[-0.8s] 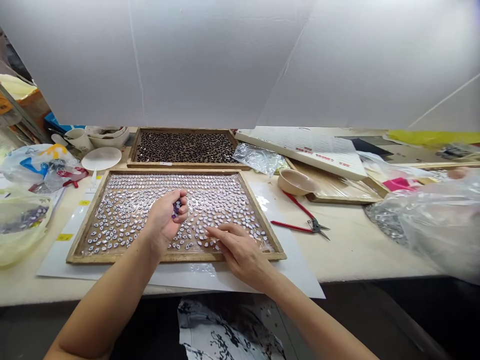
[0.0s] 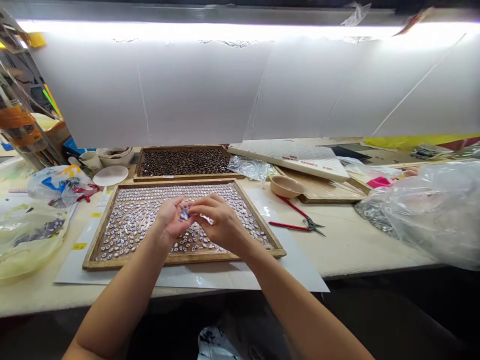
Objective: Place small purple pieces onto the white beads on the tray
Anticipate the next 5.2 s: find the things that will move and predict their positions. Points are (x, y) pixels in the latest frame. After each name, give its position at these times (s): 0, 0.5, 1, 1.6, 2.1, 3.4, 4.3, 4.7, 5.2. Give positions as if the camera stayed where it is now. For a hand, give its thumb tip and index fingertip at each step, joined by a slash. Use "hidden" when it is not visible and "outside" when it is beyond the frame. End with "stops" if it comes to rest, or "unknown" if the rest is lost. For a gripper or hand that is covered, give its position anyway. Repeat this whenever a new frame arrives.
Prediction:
handful of small purple pieces: (184, 213) (185, 210) (181, 203) stops
right hand: (195, 215)/(186, 215) (190, 209)/(184, 212) (204, 199)/(204, 199) (212, 222)/(208, 226) (210, 225)/(205, 229) (204, 231)/(200, 233) (203, 230)/(202, 237) (205, 227)/(203, 231) (203, 229)/(204, 236)

